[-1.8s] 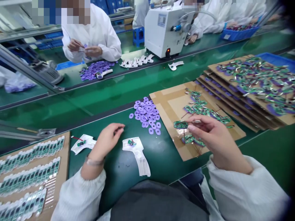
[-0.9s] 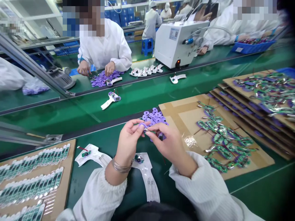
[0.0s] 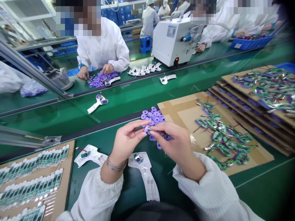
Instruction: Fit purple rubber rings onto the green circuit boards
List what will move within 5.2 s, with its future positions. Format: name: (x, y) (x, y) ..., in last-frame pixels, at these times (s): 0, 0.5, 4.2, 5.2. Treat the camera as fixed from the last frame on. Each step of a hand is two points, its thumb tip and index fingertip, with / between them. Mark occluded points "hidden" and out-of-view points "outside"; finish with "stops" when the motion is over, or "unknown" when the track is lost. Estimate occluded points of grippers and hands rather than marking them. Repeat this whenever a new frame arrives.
purple rubber ring: (147, 129) (151, 135) hidden hidden
white plastic housing shell: (167, 79) (167, 79) (137, 99) (141, 178)
left hand: (148, 133)/(148, 123) (142, 145)/(138, 121) (131, 103)/(130, 98) (144, 144)/(145, 142)
right hand: (152, 131)/(151, 131) (153, 136)/(154, 133) (218, 145)/(220, 149) (182, 125)/(182, 126)

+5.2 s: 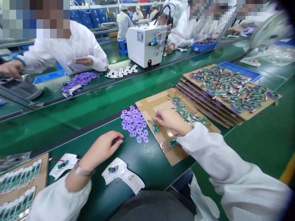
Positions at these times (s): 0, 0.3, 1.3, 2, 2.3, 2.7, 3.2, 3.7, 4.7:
white plastic housing shell: (122, 173) (122, 173) (122, 173) (122, 173) (122, 173) (122, 173) (122, 173) (122, 173) (116, 148)
green circuit board with wires: (156, 129) (155, 129) (133, 128) (132, 133) (134, 132) (133, 132) (133, 131) (133, 130) (141, 144)
purple rubber ring: hidden (134, 132) (117, 130) (116, 129) (119, 129) (119, 129) (120, 130) (120, 131) (129, 137)
left hand: (122, 140)/(124, 139) (135, 135)/(135, 134) (118, 128)/(119, 127) (119, 131)/(118, 125) (118, 130)/(120, 124) (121, 133)/(120, 125) (122, 134)/(120, 125) (123, 136)/(123, 126) (109, 154)/(106, 142)
right hand: (155, 119)/(157, 119) (148, 122)/(149, 122) (125, 129)/(123, 127) (124, 133)/(121, 132) (125, 130)/(122, 129) (123, 131)/(122, 131) (124, 131)/(123, 131) (124, 131)/(123, 132) (129, 137)/(129, 136)

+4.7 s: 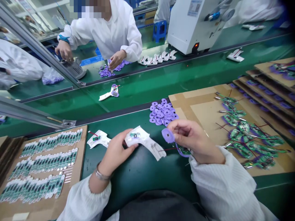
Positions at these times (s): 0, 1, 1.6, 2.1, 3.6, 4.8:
white plastic housing shell: (144, 140) (154, 134) (155, 134) (154, 140) (144, 156) (142, 158)
green circuit board with wires: (184, 149) hidden hidden (156, 145) (138, 138) (141, 141)
purple rubber ring: (168, 135) (148, 131) (149, 130) hidden (145, 137) (140, 143)
left hand: (136, 144)/(135, 130) (151, 135)/(157, 123) (152, 135)/(157, 123) (147, 132)/(147, 126) (137, 134)/(142, 132) (142, 137)/(144, 136)
right hand: (169, 135)/(167, 134) (155, 134)/(151, 133) (156, 134)/(152, 135) (158, 132)/(159, 114) (147, 138)/(144, 141) (147, 142)/(146, 145)

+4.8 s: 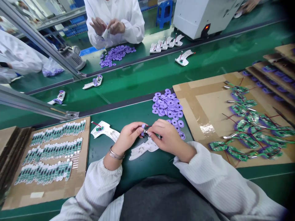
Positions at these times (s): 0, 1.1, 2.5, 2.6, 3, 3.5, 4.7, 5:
white plastic housing shell: (144, 147) (145, 145) (129, 60) (128, 57) stops
purple rubber ring: (142, 133) (145, 127) hidden hidden hidden hidden hidden hidden
white plastic housing shell: (183, 59) (183, 59) (183, 59) (171, 63) (138, 72) (157, 152) (156, 148) (156, 148)
green circuit board with wires: hidden hidden hidden hidden hidden hidden (207, 143) (216, 158)
left hand: (144, 128)/(147, 126) (149, 129)/(147, 128) (152, 119)/(156, 116) (151, 118)/(155, 118) (139, 108)/(135, 103) (153, 137)/(152, 134) (152, 124)/(155, 125) (171, 123)/(171, 121)

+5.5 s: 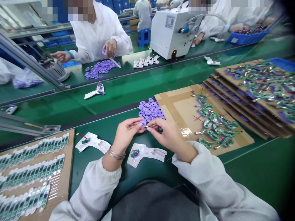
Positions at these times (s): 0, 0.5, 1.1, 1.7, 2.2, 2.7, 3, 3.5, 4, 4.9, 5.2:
white plastic housing shell: (145, 153) (145, 153) (145, 153) (145, 153) (145, 153) (146, 139) (148, 137) (147, 137) (146, 132) (139, 101) (120, 79)
green circuit board with wires: (159, 130) (158, 133) (156, 137) (159, 137) (175, 132) (156, 148) (156, 146) (155, 142) (155, 137) (137, 96) (118, 74)
purple rubber ring: (143, 123) (141, 125) (140, 129) (141, 133) (161, 127) (142, 151) (140, 141) (139, 140) (135, 135) (121, 102) (109, 78)
left hand: (144, 124)/(143, 119) (143, 128)/(141, 122) (142, 130)/(141, 126) (143, 137)/(142, 130) (129, 142)/(125, 133) (143, 146)/(146, 132) (148, 146)/(149, 130) (147, 147)/(150, 128) (141, 137)/(144, 126) (114, 119)/(120, 115) (132, 119)/(138, 121)
right hand: (149, 128)/(147, 127) (148, 130)/(144, 131) (147, 133)/(145, 136) (146, 135)/(145, 134) (162, 130)/(163, 127) (146, 149)/(143, 150) (147, 141)/(143, 140) (147, 140)/(141, 141) (144, 136)/(146, 124) (141, 106)/(141, 105) (119, 79)/(120, 82)

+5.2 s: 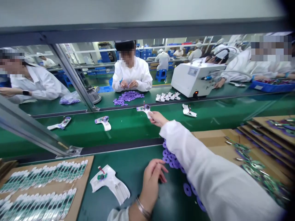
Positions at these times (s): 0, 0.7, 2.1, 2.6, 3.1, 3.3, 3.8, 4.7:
white plastic housing shell: (146, 110) (139, 100) stops
green circuit board with wires: hidden hidden hidden (236, 210) (220, 200) stops
cardboard sheet heaped with circuit boards: (279, 129) (279, 129) (279, 129) (279, 129) outside outside outside outside
left hand: (161, 162)/(166, 165) (165, 163)/(170, 170) (165, 188)/(166, 178) (168, 163)/(166, 164) (179, 164)/(172, 157) (206, 165)/(196, 158) (264, 123)/(254, 118) (267, 96)/(270, 95)
right hand: (147, 112)/(146, 114) (170, 109)/(173, 106) (253, 142)/(245, 136) (215, 182)/(204, 176) outside outside outside unknown

